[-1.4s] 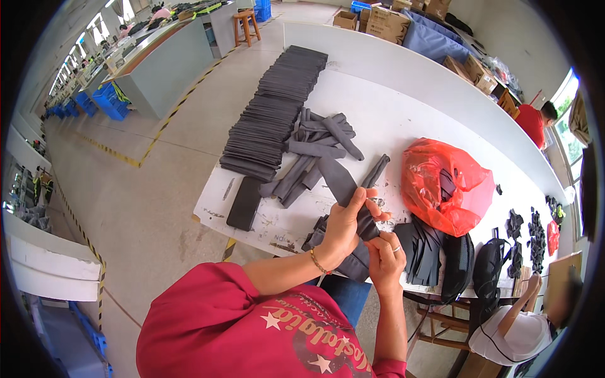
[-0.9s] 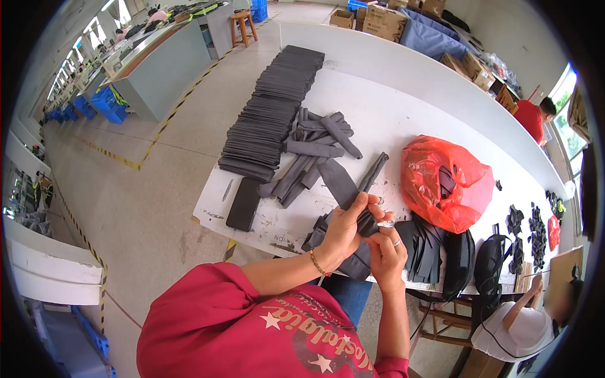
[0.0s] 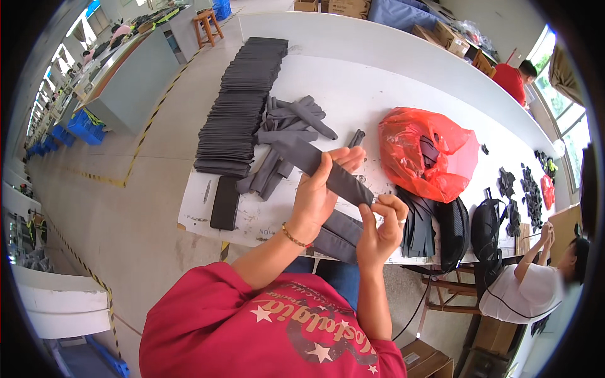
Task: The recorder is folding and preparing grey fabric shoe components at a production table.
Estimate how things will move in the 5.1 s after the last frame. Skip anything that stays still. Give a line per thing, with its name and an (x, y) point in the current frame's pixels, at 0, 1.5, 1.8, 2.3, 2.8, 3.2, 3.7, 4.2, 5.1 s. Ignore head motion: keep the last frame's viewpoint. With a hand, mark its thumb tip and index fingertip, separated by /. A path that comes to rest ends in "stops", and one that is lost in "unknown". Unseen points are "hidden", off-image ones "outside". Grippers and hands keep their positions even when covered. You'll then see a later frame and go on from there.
grey fabric sleeve: (328, 173) (325, 181) (325, 183) (335, 201) (339, 223) stops
grey fabric sleeve: (355, 142) (355, 142) (355, 142) (355, 142) (355, 142) (354, 155) (334, 153) (330, 169) (332, 178)
black insert strip: hidden hidden hidden hidden hidden hidden (400, 217) (368, 214) (369, 204)
left hand: (328, 157)/(351, 155) (331, 170)/(347, 166) (327, 166)/(343, 162) (318, 174)/(325, 173) (333, 158)/(332, 158) (345, 159)/(341, 160) (338, 158)/(339, 156) (339, 162)/(347, 166) (346, 171)/(354, 178)
right hand: (363, 206)/(372, 206) (350, 212)/(355, 215) (350, 215)/(355, 217) (376, 214)/(373, 219) (386, 231)/(389, 233) (388, 227)/(391, 225) (392, 220)/(401, 221) (366, 222)/(374, 206) (376, 215)/(379, 203)

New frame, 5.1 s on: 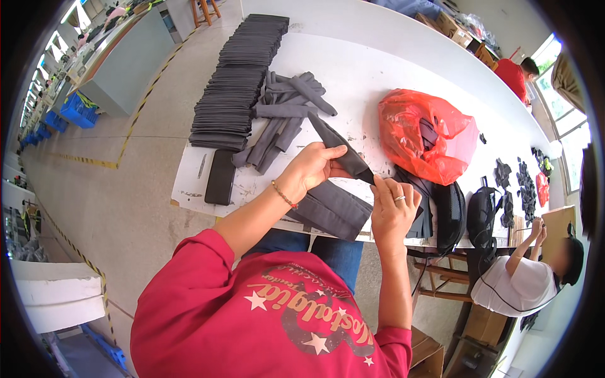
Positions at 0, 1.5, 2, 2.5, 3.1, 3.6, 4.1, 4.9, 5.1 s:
grey fabric sleeve: (336, 144) (309, 136) (312, 136) (314, 136) (323, 148) (324, 153) (325, 154) (338, 169) (339, 181)
black insert strip: (369, 178) (350, 182) (353, 183) (352, 191) hidden hidden hidden hidden hidden
left hand: (345, 145)/(353, 152) (341, 147)/(353, 158) (341, 147)/(352, 151) (337, 129)/(341, 137) (337, 144)/(349, 146) (331, 141)/(344, 142) (327, 139)/(344, 140) (318, 134)/(338, 136) (320, 154)/(330, 154)
right hand: (376, 190)/(379, 177) (349, 196)/(355, 188) (355, 198)/(359, 194) (356, 210)/(359, 209) (352, 197)/(353, 199) (355, 197)/(359, 197) (354, 189)/(360, 189) (371, 189)/(371, 190) (368, 205)/(374, 206)

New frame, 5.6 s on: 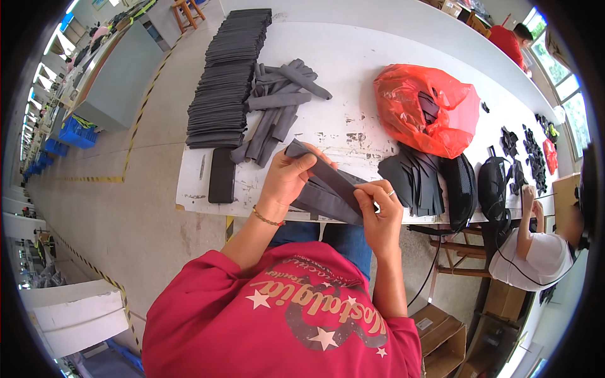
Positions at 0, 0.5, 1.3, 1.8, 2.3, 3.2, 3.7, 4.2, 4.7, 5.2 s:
grey fabric sleeve: (327, 176) (328, 179) (337, 180) (340, 185) stops
grey fabric sleeve: (279, 100) (279, 100) (279, 100) (277, 97) (302, 103) (333, 121) (335, 125) (315, 113) (303, 123) (303, 124)
black insert strip: hidden hidden hidden hidden (407, 171) (372, 163) (369, 157) (369, 165) (349, 163) (347, 162)
left hand: (311, 157)/(317, 152) (326, 171)/(334, 166) (268, 118)/(265, 120) (289, 114)/(282, 117) (306, 116)/(312, 112) (337, 131)/(344, 120) (339, 139)/(348, 119) (348, 138)/(346, 110) (336, 130)/(354, 138) (337, 137)/(355, 144)
right hand: (359, 193)/(361, 189) (356, 196)/(360, 195) (365, 199)/(369, 198) (390, 188)/(395, 184) (403, 174)/(409, 172) (372, 172)/(376, 157) (377, 167)/(379, 156) (361, 167)/(372, 148) (346, 172)/(351, 164) (345, 174)/(350, 166)

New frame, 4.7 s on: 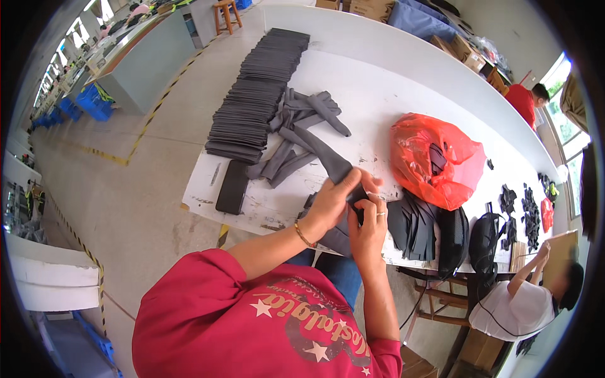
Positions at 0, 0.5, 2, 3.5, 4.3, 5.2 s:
grey fabric sleeve: (327, 158) (325, 159) (337, 168) (349, 199) (349, 216) (349, 216)
grey fabric sleeve: (277, 159) (277, 159) (277, 159) (277, 159) (282, 146) (305, 132)
black insert strip: hidden hidden hidden hidden (401, 222) (401, 205)
left hand: (354, 171)/(368, 180) (353, 176)/(368, 185) (340, 163)/(361, 161) (325, 169)/(328, 170) (279, 146)/(274, 144) (303, 130)/(318, 135)
right hand: (353, 209)/(360, 203) (353, 210)/(360, 204) (369, 203)/(373, 206) (374, 228)/(380, 225) (395, 229)/(402, 225) (392, 214)/(404, 212)

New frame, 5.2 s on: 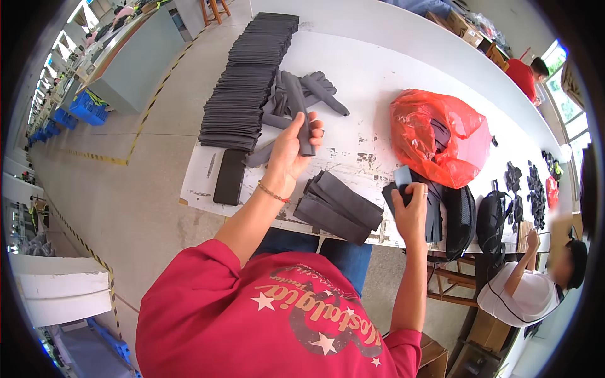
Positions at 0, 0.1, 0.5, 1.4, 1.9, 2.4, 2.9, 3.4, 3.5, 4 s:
grey fabric sleeve: (299, 113) (309, 116) (326, 133) (333, 141) (334, 142) (332, 143) (331, 148) (308, 136) (319, 140) (331, 147)
black insert strip: (405, 184) (392, 186) (364, 190) (367, 174) (370, 177) (370, 175) (366, 189) (355, 184) (358, 185) (369, 193)
left hand: (296, 111)/(313, 115) (311, 116)/(325, 116) (335, 132)/(341, 130) (347, 147)/(354, 142) (345, 148)/(352, 141) (345, 150)/(349, 140) (356, 163)/(356, 145) (344, 148)/(356, 156) (352, 155)/(364, 163) (340, 136)/(357, 137)
right hand: (396, 194)/(409, 192) (386, 198)/(398, 194) (364, 201)/(371, 181) (374, 187)/(378, 169) (381, 191)/(381, 174) (379, 188)/(380, 174) (356, 188)/(373, 170) (355, 198)/(364, 190) (355, 198)/(362, 191) (363, 202)/(370, 198)

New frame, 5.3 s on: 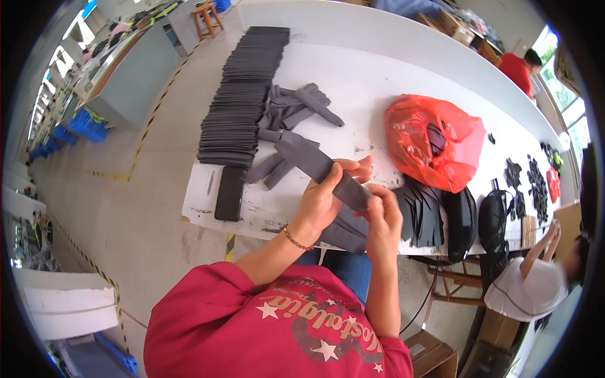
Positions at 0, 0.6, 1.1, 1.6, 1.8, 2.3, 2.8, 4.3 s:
grey fabric sleeve: (322, 170) (337, 184) (351, 210) (345, 215) stops
grey fabric sleeve: (270, 136) (270, 136) (270, 136) (302, 141) (302, 141) (319, 122) (314, 141) (313, 148)
black insert strip: hidden hidden hidden hidden hidden (421, 210) (404, 205) (359, 197)
left hand: (333, 164)/(355, 164) (308, 152)/(320, 152) (258, 131)/(263, 132) (277, 141)/(280, 134) (280, 144)/(285, 135) (287, 132)/(285, 131) (308, 140)/(316, 140) (352, 166)/(352, 153)
right hand: (368, 195)/(364, 200) (365, 208)/(369, 210) (381, 229)/(386, 234) (428, 217)/(429, 218) (433, 199)/(437, 196) (415, 209)/(419, 200) (402, 213)/(404, 211) (353, 198)/(364, 178)

